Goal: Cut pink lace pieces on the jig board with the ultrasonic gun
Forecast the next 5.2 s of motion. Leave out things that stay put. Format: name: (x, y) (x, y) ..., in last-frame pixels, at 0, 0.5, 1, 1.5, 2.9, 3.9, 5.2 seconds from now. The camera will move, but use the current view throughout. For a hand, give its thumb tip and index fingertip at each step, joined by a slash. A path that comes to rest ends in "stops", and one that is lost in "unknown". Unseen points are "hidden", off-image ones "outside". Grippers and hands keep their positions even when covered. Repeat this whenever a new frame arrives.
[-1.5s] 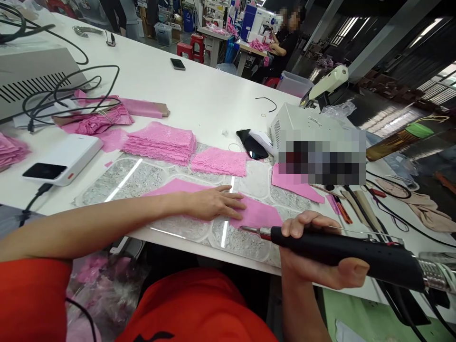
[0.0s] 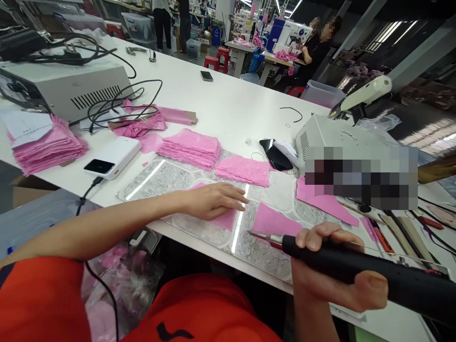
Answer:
black ultrasonic cutting gun: (378, 274) (337, 258) (336, 256) (329, 252) (218, 209) (207, 202) (248, 176)
left hand: (232, 210)/(248, 216) (209, 232)/(224, 227) (209, 233)/(223, 225) (209, 232)/(221, 226) (155, 198)/(177, 205) (152, 199)/(175, 205) (155, 203)/(173, 204)
right hand: (372, 275)/(335, 238) (329, 256)/(299, 225) (326, 254)/(298, 224) (320, 252)/(294, 223) (197, 201)/(202, 188) (187, 197)/(190, 192) (227, 168)/(231, 166)

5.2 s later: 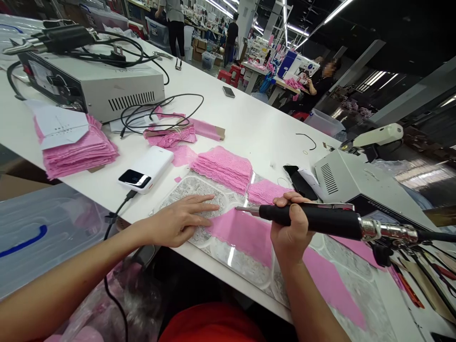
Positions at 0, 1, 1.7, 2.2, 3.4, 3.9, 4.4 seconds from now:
black ultrasonic cutting gun: (324, 220) (318, 222) (306, 224) (297, 224) (350, 232) (356, 233) (366, 237)
left hand: (194, 225)/(213, 229) (190, 224)/(211, 229) (189, 224)/(209, 229) (191, 224)/(210, 230) (201, 224)/(219, 222) stops
right hand: (292, 205)/(295, 202) (283, 210)/(285, 206) (272, 210)/(274, 207) (263, 213)/(266, 208) (316, 214)/(319, 211) (324, 214)/(325, 213) (329, 217)/(330, 215)

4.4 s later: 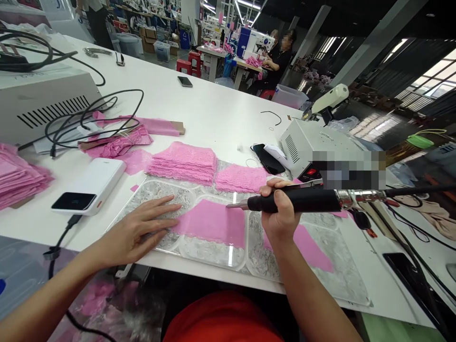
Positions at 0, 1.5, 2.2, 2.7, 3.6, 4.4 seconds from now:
black ultrasonic cutting gun: (306, 200) (333, 203) (335, 206) (329, 205) (346, 213) (354, 216)
left hand: (162, 229)/(183, 224) (236, 226)/(239, 221) (235, 228)/(243, 220) (236, 228)/(243, 220) (243, 257)/(248, 245) (239, 257)/(249, 248)
right hand: (276, 190)/(278, 188) (306, 192)/(307, 190) (306, 194)/(307, 192) (302, 194)/(305, 193) (312, 205)/(311, 201) (314, 212)/(314, 206)

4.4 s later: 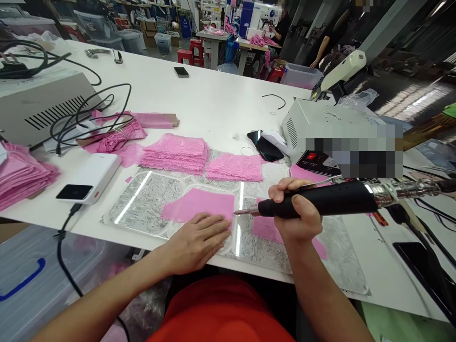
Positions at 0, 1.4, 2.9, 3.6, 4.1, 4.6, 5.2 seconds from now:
black ultrasonic cutting gun: (331, 199) (368, 195) (361, 196) (363, 203) (451, 205) (406, 207) (397, 203)
left hand: (222, 242)/(233, 234) (261, 239)/(266, 228) (257, 245)/(266, 237) (258, 246)/(266, 237) (267, 234)/(273, 227) (267, 220)/(269, 208) (266, 221)/(268, 210)
right hand: (291, 197)/(292, 191) (331, 186)/(332, 182) (321, 191)/(321, 189) (323, 203)/(320, 197) (386, 194)/(384, 189) (361, 195)/(362, 190) (352, 193)/(355, 191)

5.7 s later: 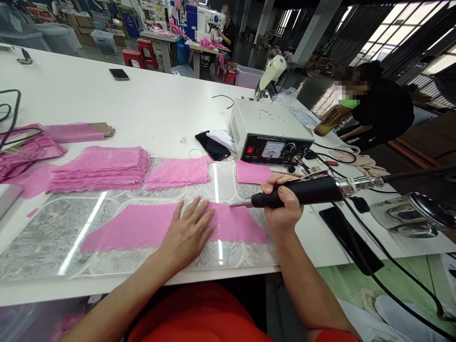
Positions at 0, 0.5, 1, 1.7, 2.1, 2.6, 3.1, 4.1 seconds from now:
black ultrasonic cutting gun: (308, 192) (323, 192) (324, 190) (346, 203) (344, 203) (345, 203) (361, 215) (381, 225)
right hand: (281, 189)/(281, 185) (292, 188)/(293, 185) (294, 188)/(296, 185) (314, 198)/(312, 194) (313, 200)/(311, 195) (315, 200)/(314, 195) (324, 209)/(323, 204) (339, 220)/(337, 213)

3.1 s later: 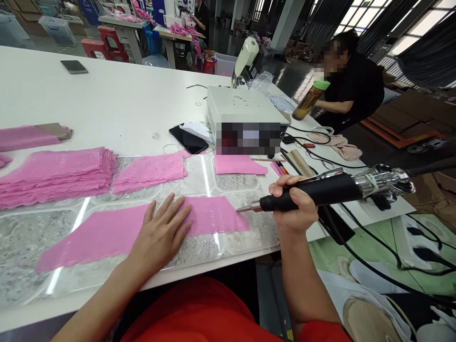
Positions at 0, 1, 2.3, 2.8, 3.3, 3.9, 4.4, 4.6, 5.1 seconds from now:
black ultrasonic cutting gun: (322, 192) (339, 200) hidden (277, 244) hidden hidden hidden hidden hidden
pink lace piece: (98, 237) (98, 237) (98, 237) (98, 237) (98, 237) (102, 249) (57, 169) (18, 150) (42, 177)
pink lace piece: (214, 216) (214, 216) (183, 215) (121, 236) (112, 240) (110, 242) (58, 167) (18, 148) (41, 176)
left hand: (187, 224)/(190, 207) (187, 224)/(192, 207) (161, 200)/(166, 200) (52, 250)/(62, 247) (37, 271)/(48, 265) (39, 284)/(59, 270) outside outside (123, 183)/(125, 181)
right hand: (292, 191)/(291, 186) (305, 200)/(303, 194) unknown

